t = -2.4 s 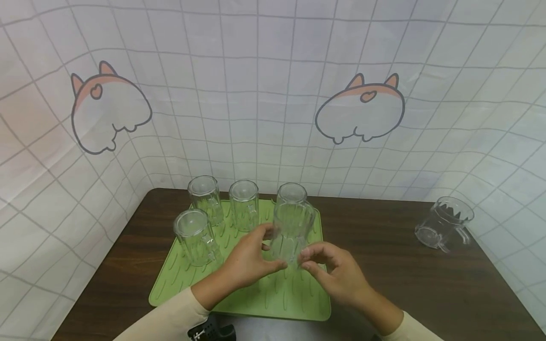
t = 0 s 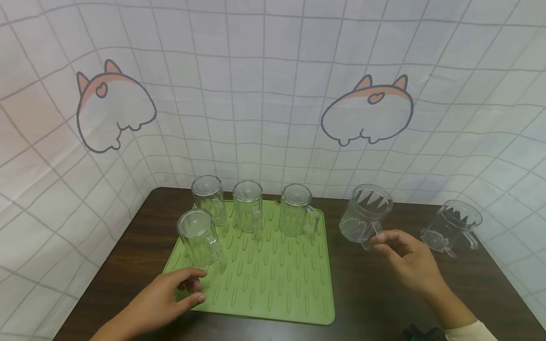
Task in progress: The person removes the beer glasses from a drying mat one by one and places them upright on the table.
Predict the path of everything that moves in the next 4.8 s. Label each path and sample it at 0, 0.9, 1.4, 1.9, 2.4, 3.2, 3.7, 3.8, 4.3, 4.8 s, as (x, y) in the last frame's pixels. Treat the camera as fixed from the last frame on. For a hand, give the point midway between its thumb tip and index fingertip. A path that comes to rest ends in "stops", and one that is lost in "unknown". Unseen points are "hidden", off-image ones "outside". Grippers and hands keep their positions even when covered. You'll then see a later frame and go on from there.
clear glass beer mug: (365, 214) (401, 216) (411, 220) (418, 223) (421, 227) stops
left hand: (209, 281) (183, 272) (181, 276) unknown
right hand: (372, 242) (404, 240) (415, 243) (422, 244) (425, 246) (433, 233) (384, 225) (376, 225) (337, 227) (307, 231)

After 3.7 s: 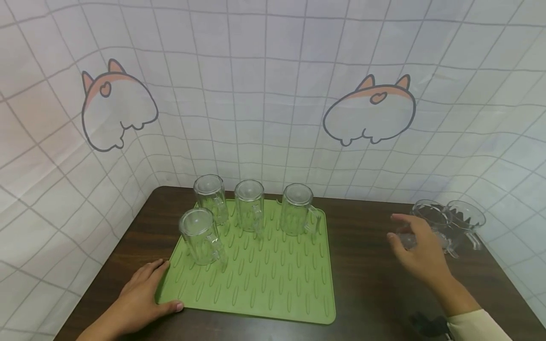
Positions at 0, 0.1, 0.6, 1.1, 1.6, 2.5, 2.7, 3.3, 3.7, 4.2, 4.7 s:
right hand: (386, 224) (378, 224) (339, 226) (308, 230) (287, 235) (252, 239) (244, 241) (228, 245) (221, 248) (218, 247) (219, 255)

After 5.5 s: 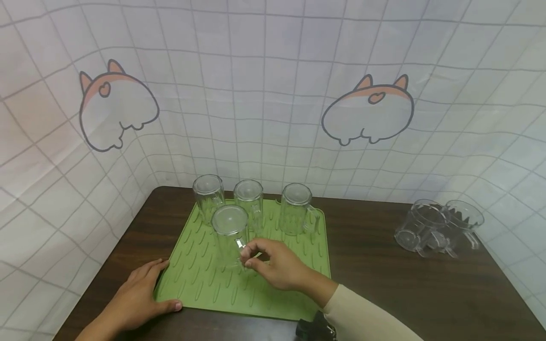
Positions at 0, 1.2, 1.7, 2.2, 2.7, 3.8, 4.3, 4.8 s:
clear glass beer mug: (231, 236) (275, 239) (295, 239) (301, 239) (304, 239) (300, 236) (297, 237) (295, 238)
left hand: (180, 277) (180, 277) (180, 277) (181, 276) (188, 271) (238, 242) (262, 234) (279, 229)
right hand: (245, 258) (286, 261) (304, 261) (312, 263) (311, 263) (306, 262) (302, 263) (301, 265)

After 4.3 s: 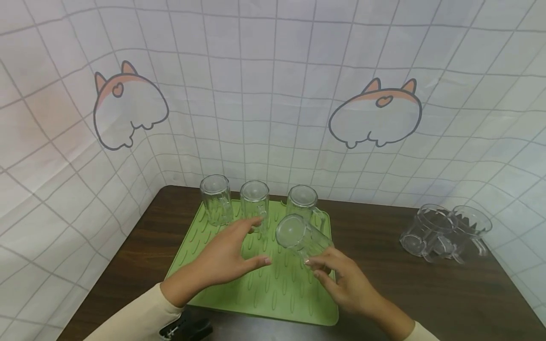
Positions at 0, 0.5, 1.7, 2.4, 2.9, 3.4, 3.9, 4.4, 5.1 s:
clear glass beer mug: (303, 238) (301, 239) (299, 243) (296, 236) (294, 228) (296, 225) (299, 227) stops
left hand: (267, 235) (284, 230) (292, 231) (286, 227) (278, 221) (276, 220) (277, 224) (281, 232) (285, 242)
right hand: (306, 264) (306, 266) (303, 268) (312, 261) (318, 253) (318, 256) (321, 252) (326, 247) (320, 246)

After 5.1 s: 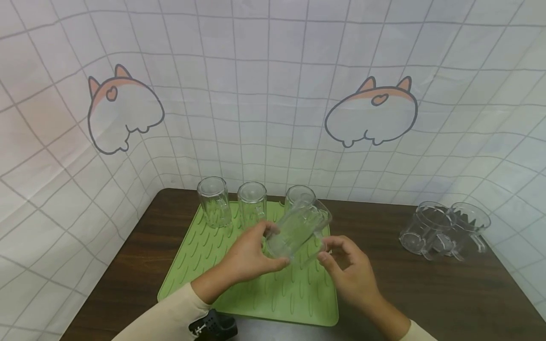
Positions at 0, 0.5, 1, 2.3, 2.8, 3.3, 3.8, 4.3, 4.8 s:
clear glass beer mug: (298, 228) (297, 232) (295, 236) (329, 232) (355, 229) (374, 224) (382, 222) (389, 221) (391, 224)
left hand: (283, 243) (286, 244) (286, 249) (261, 252) (233, 256) (214, 263) (203, 270) (189, 274) (186, 277)
right hand: (317, 246) (310, 252) (300, 262) (337, 264) (364, 259) (381, 251) (387, 246) (392, 245) (395, 245)

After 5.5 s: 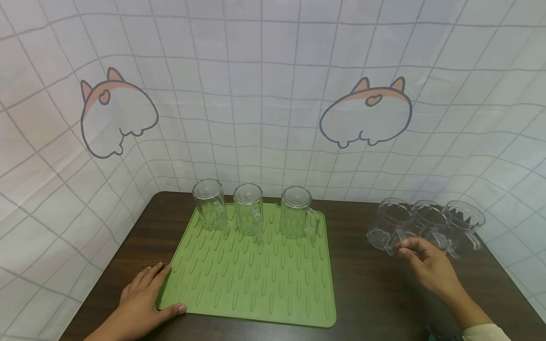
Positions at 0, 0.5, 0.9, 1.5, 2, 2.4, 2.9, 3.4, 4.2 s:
right hand: (393, 245) (397, 242) (400, 235) (359, 222) (331, 218) (320, 217) (312, 219) (308, 228) (310, 237)

